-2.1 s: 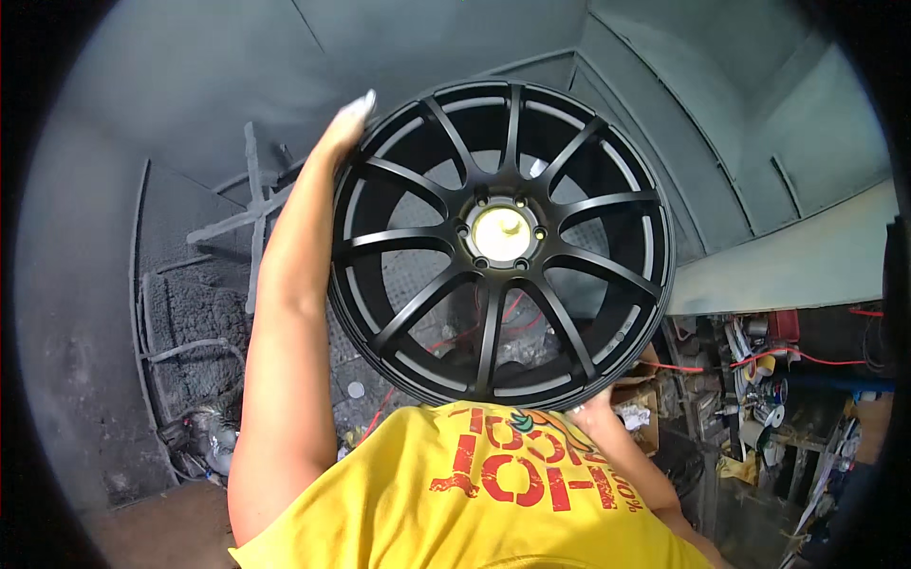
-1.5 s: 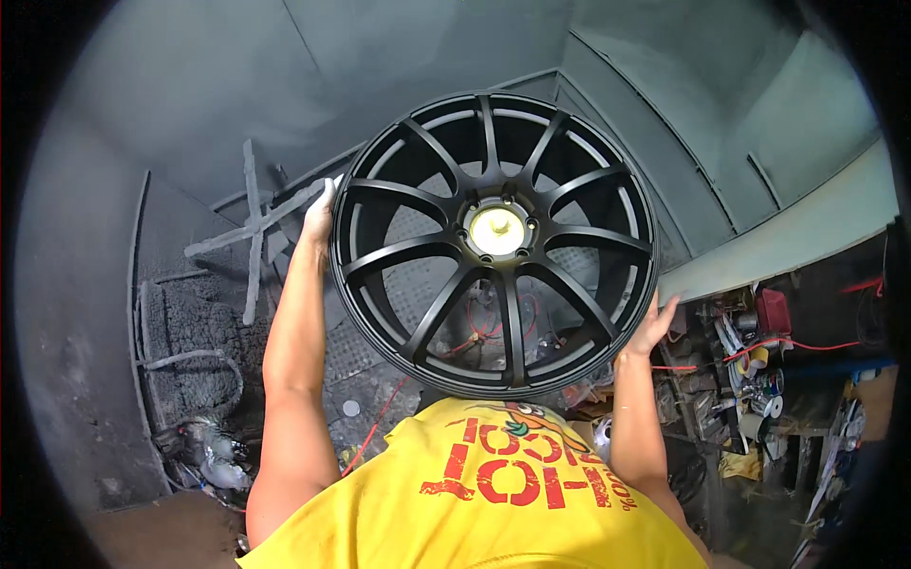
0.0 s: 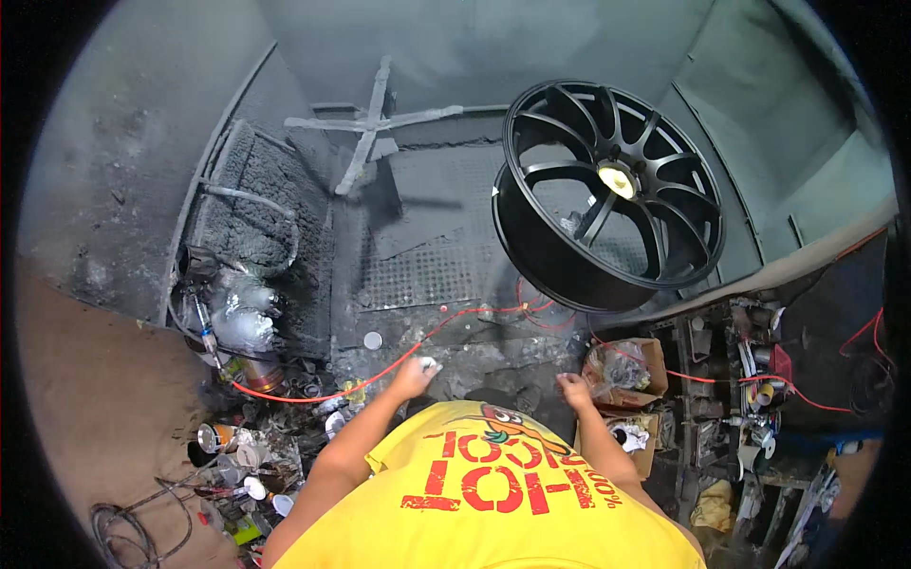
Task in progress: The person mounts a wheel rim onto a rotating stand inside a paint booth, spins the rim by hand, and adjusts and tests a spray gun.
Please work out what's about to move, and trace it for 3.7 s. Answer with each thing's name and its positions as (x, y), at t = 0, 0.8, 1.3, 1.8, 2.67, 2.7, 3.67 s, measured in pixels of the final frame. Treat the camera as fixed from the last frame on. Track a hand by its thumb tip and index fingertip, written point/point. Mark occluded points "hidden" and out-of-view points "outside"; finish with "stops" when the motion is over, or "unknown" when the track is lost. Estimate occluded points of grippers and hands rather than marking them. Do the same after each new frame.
left hand: (439, 368)/(435, 372) (429, 394)/(428, 394) (478, 293)/(476, 293) (488, 222)/(490, 204) (501, 274)/(501, 271) (504, 276)/(503, 273) (483, 220)/(482, 224)
right hand: (558, 377)/(561, 380) (592, 401)/(588, 408) (602, 311)/(586, 305) (617, 325)/(606, 313) (592, 342)/(572, 344) (592, 341)/(572, 342) (597, 328)/(605, 312)

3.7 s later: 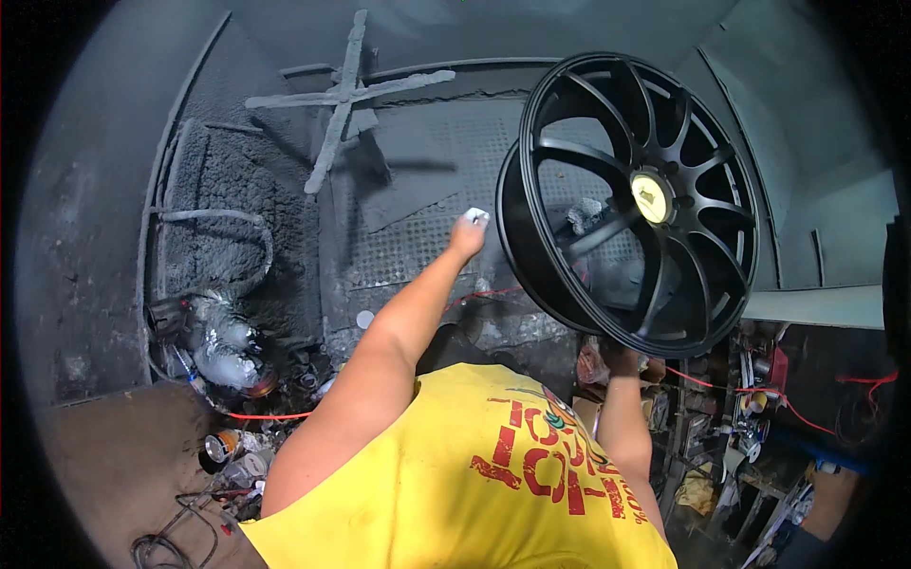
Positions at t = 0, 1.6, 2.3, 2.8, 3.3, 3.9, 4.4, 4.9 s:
left hand: (486, 214)/(485, 218) (502, 207)/(501, 195) (503, 246)/(506, 241) (525, 285)/(520, 289) (476, 299)/(474, 302) (522, 329)/(504, 333) (499, 346)/(492, 347) (467, 345)/(460, 345)
right hand: (604, 335)/(614, 316) (603, 335)/(597, 324) (610, 338)/(600, 328) (613, 335)/(602, 325) (652, 326)/(648, 315) (616, 334)/(609, 318) (629, 329)/(628, 317) (633, 310)/(631, 299)

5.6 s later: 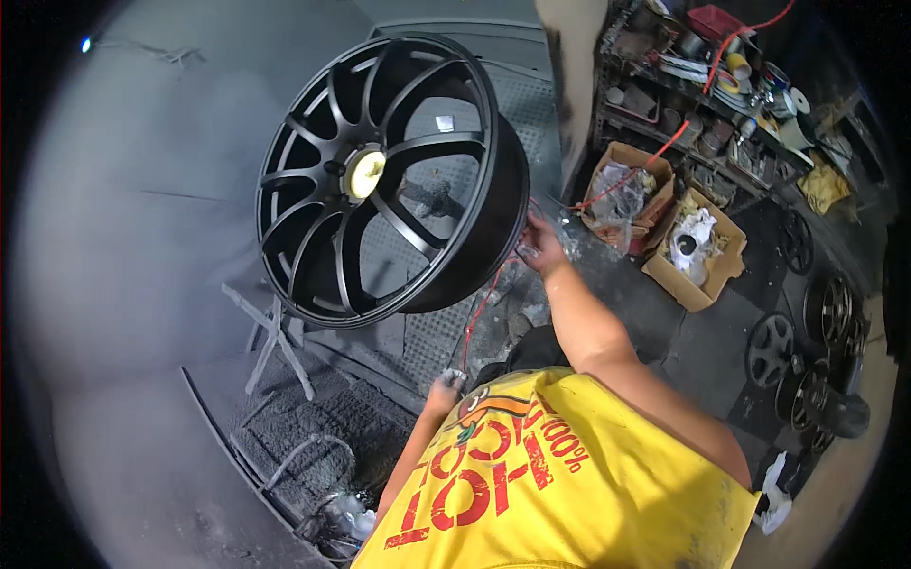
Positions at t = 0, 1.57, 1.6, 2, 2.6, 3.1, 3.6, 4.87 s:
black ten-spoke wheel rim: (383, 179) (354, 202) (373, 183) (365, 187) (356, 186) (368, 182) (366, 186) (368, 199)
left hand: (461, 375)/(462, 381) (419, 317)/(439, 318) (424, 312)/(444, 313) (404, 308)/(420, 312) (423, 308)/(445, 315) (356, 306)/(362, 301) (433, 311)/(445, 317) (487, 304)/(493, 305)
right hand: (527, 212)/(516, 213) (585, 232)/(577, 229) (576, 235)/(566, 235) (534, 225)/(505, 249) (530, 213)/(509, 237) (530, 221)/(507, 245) (539, 215)/(525, 236) (552, 264)/(549, 256)

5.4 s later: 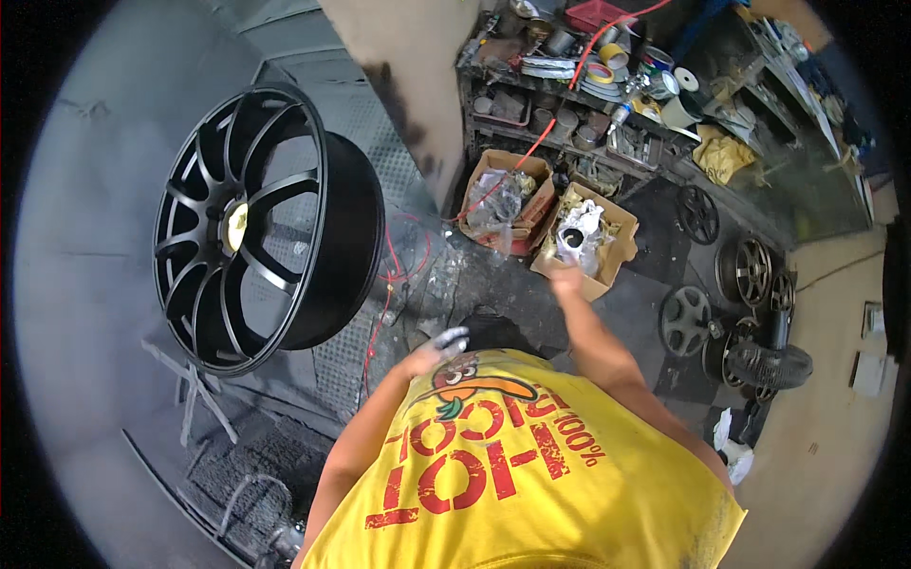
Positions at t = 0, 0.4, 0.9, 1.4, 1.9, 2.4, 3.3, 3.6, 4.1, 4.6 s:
metal spray gun with paint cup: (280, 543) (280, 543) (280, 543) (278, 564) (252, 556) (253, 490) (329, 384) (287, 372) (180, 383) (146, 287)
red air hose: (374, 334) (374, 334) (374, 334) (386, 491) (378, 501) (388, 488) (456, 421) (444, 425) (283, 419) (195, 374)
left hand: (463, 347)/(465, 332) (444, 404)/(448, 384) (358, 519)/(359, 518) (320, 551)/(330, 552) (310, 554)/(317, 554) (335, 489)/(334, 490) (452, 384)/(454, 366) (441, 386)/(438, 362) (264, 393)/(264, 371) (209, 351)/(207, 341)
right hand: (549, 265)/(557, 255) (555, 277)/(558, 277) (444, 317)/(451, 309) (481, 351)/(480, 343) (328, 480)/(325, 466) (290, 474)/(281, 440) (380, 380)/(364, 358) (343, 376)/(330, 333) (252, 394)/(238, 358) (166, 328)/(174, 285)

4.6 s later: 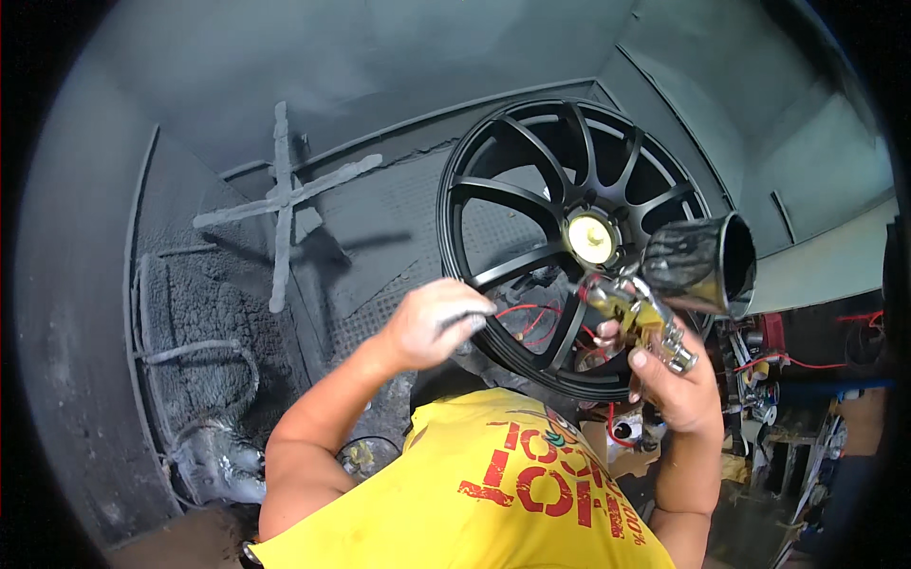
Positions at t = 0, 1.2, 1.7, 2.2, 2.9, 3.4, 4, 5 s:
metal spray gun with paint cup: (663, 293) (738, 390) (770, 378) (672, 445) (573, 466) (581, 466) (685, 468) (704, 477)
red air hose: (612, 430) (623, 457) (636, 439) (590, 412) (619, 424) (616, 430) (606, 422) (641, 406)
left hand: (474, 323)/(487, 313) (534, 348)/(548, 352) (565, 505)/(593, 504) (586, 480)/(590, 478) (563, 465)/(547, 425) (563, 465)/(554, 430) (599, 430)/(633, 399) (545, 400)/(569, 374)
right hand: (631, 353)/(627, 295) (676, 449)/(674, 431) (715, 404)/(723, 375) (625, 451)/(635, 429) (526, 479)/(519, 469) (533, 480)/(530, 461) (631, 474)/(640, 453) (655, 473)/(667, 454)

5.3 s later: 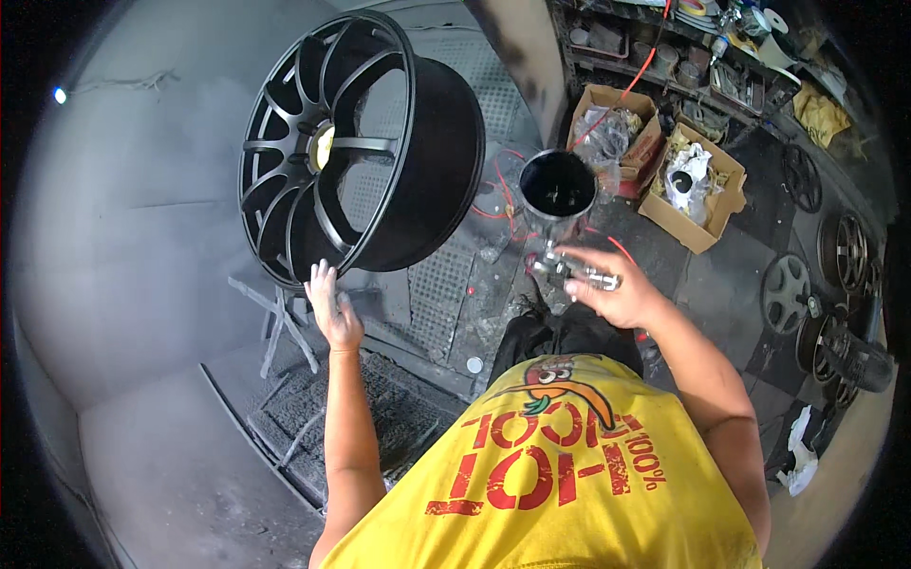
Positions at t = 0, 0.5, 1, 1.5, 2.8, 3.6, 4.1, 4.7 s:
metal spray gun with paint cup: (561, 230) (560, 225) (609, 168) (555, 229) (582, 194) (557, 237) (628, 147) (612, 168)
red air hose: (618, 246) (609, 228) (537, 184) (585, 243) (620, 213) (622, 244) (547, 165) (544, 203)
left hand: (342, 292)/(333, 267) (372, 304)/(358, 267) (356, 293)/(323, 267) (303, 301)/(283, 282) (307, 287)/(291, 264) (391, 274)/(352, 232) (332, 286)/(315, 259) (300, 288)/(279, 265)
right hand: (570, 291)/(559, 263) (561, 286)/(554, 252) (592, 228)/(592, 191) (560, 293)/(548, 256) (582, 257)/(576, 221) (567, 299)/(554, 269) (618, 196)/(618, 163) (601, 224)/(599, 187)

